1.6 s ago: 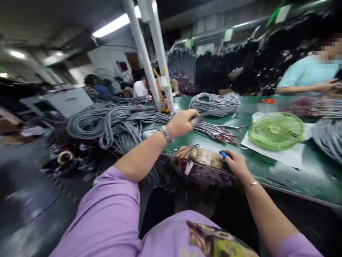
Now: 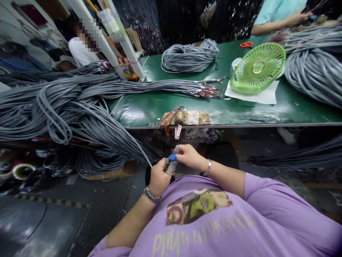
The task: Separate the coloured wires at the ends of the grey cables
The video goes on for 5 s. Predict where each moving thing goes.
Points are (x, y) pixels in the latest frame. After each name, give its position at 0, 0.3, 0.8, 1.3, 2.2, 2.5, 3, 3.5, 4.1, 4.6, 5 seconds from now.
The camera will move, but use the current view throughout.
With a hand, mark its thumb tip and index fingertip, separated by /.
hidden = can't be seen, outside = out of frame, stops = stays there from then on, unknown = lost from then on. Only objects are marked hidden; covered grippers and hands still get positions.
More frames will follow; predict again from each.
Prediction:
left hand: (177, 164)/(174, 164) (179, 158)/(179, 162) (171, 154)/(173, 159) (179, 160)/(179, 167) (172, 156)/(174, 160) (177, 159)/(178, 169) (177, 160)/(178, 169) (173, 159)/(175, 163) (170, 156)/(172, 158) (174, 157)/(175, 162) (174, 158)/(175, 164)
right hand: (168, 160)/(175, 158) (172, 154)/(178, 154) (173, 159)/(178, 159) (174, 156)/(176, 156) (175, 151)/(175, 152) (176, 153)/(172, 151) (174, 154)/(176, 155) (174, 154)/(175, 154) (176, 160)/(180, 159) (175, 153)/(175, 148) (174, 154)/(175, 149)

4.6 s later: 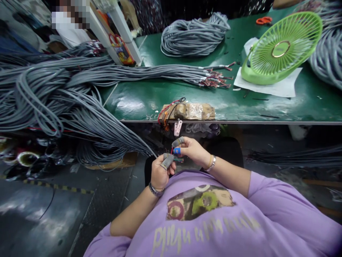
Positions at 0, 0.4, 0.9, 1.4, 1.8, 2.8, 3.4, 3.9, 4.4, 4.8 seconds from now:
grey cable with coloured wire ends: (169, 157) (170, 157) (170, 154) (174, 144) (176, 145) (174, 143) (176, 150) (173, 145) stops
left hand: (172, 156)/(174, 160) (173, 156)/(174, 162) (172, 152)/(173, 157) (178, 144)/(178, 148) (181, 144)/(180, 149) (178, 142)/(177, 147) (179, 147)/(180, 153) (176, 142)/(177, 148) (176, 141)/(176, 146) (176, 144)/(176, 150)
right hand: (173, 152)/(174, 146) (173, 153)/(174, 146) (183, 123)/(179, 133) (179, 119)/(172, 128) (179, 118)/(172, 127) (177, 120)/(174, 127) (180, 117)/(171, 130) (179, 117)/(170, 128) (180, 116)/(173, 126) (185, 116)/(173, 127)

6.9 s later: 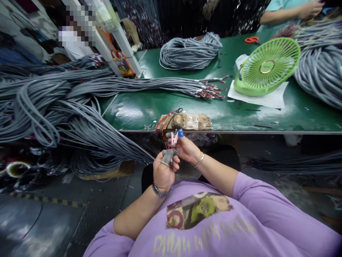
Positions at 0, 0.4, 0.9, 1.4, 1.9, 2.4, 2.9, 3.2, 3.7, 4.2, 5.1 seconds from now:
grey cable with coloured wire ends: (169, 154) (170, 154) (173, 158) (176, 162) (168, 153) (169, 155) (178, 162) (171, 157) (175, 167) (172, 161) (168, 158)
left hand: (171, 151)/(172, 155) (174, 151)/(174, 155) (176, 157)/(178, 162) (181, 159)/(182, 166) (170, 150)/(172, 152) (172, 152)/(174, 156) (187, 162)/(186, 167) (175, 152)/(176, 156) (184, 167)/(185, 175) (178, 159)/(180, 163) (171, 155)/(173, 158)
right hand: (178, 128)/(171, 137) (179, 127)/(172, 136) (179, 145)/(177, 151) (180, 150)/(178, 151) (176, 127)/(172, 138) (181, 128)/(174, 139) (176, 158)/(180, 157) (179, 148)/(180, 150) (180, 164)/(179, 162) (174, 158)/(177, 155) (173, 156)/(178, 154)

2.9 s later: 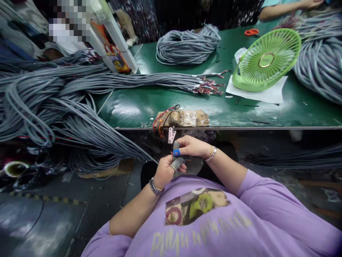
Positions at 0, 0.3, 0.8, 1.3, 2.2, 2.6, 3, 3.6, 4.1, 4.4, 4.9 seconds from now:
grey cable with coloured wire ends: (175, 159) (168, 154) (172, 165) (169, 158) (165, 156) (166, 156) (170, 157) (167, 157) (165, 156) (165, 152) (168, 152)
left hand: (184, 159)/(183, 164) (172, 150)/(174, 153) (181, 164)/(183, 172) (175, 156)/(177, 161) (168, 152)/(171, 155) (169, 153)/(171, 155) (174, 156)/(177, 160) (172, 155)/(174, 157) (168, 154)/(171, 158) (168, 150)/(172, 156) (173, 149)/(175, 155)
right hand: (173, 155)/(177, 155) (176, 145)/(177, 147) (177, 161)/(176, 160) (171, 156)/(174, 152) (170, 154)/(175, 152) (171, 149)/(174, 150) (170, 147)/(174, 148) (170, 152)/(175, 152) (177, 131)/(174, 142) (173, 131)/(175, 140) (174, 122)/(167, 134)

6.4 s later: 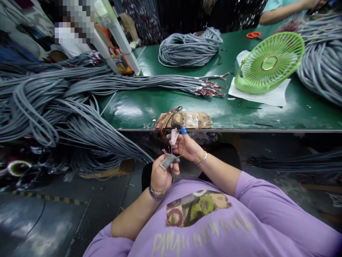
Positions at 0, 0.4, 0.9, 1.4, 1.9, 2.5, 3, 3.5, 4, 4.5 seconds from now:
left hand: (172, 155)/(176, 160) (171, 150)/(174, 154) (172, 150)/(174, 153) (169, 151)/(173, 154) (171, 149)/(175, 152) (169, 155)/(173, 160) (173, 158)/(177, 163) (173, 157)/(178, 161) (170, 154)/(174, 157) (174, 149)/(176, 154)
right hand: (180, 126)/(169, 137) (178, 127)/(170, 135) (178, 126)/(171, 135) (177, 128)/(170, 136) (175, 129)/(171, 135) (183, 128)/(176, 136) (176, 153)/(175, 153) (174, 151)/(176, 151) (177, 133)/(174, 141) (179, 127)/(171, 138)

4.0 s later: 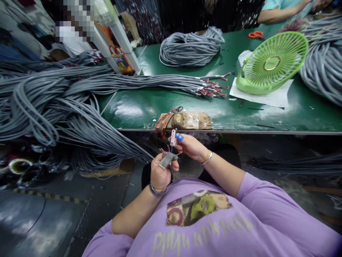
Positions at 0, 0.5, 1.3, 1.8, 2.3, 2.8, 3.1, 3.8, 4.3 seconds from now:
grey cable with coloured wire ends: (168, 156) (170, 153) (170, 157) (177, 164) (173, 157) (170, 157) (168, 157) (170, 153) (172, 154)
left hand: (170, 155)/(174, 158) (174, 150)/(176, 155) (172, 156)/(176, 159) (187, 166)/(185, 169) (179, 155)/(182, 160) (175, 156)/(179, 159) (172, 155)/(177, 158) (175, 150)/(179, 155) (177, 152)/(180, 157)
right hand: (177, 134)/(174, 142) (179, 128)/(171, 139) (183, 129)/(174, 142) (176, 162)/(179, 160) (179, 153)/(181, 153) (173, 151)/(177, 151) (174, 151)/(177, 151) (178, 130)/(175, 140) (179, 126)/(170, 136)

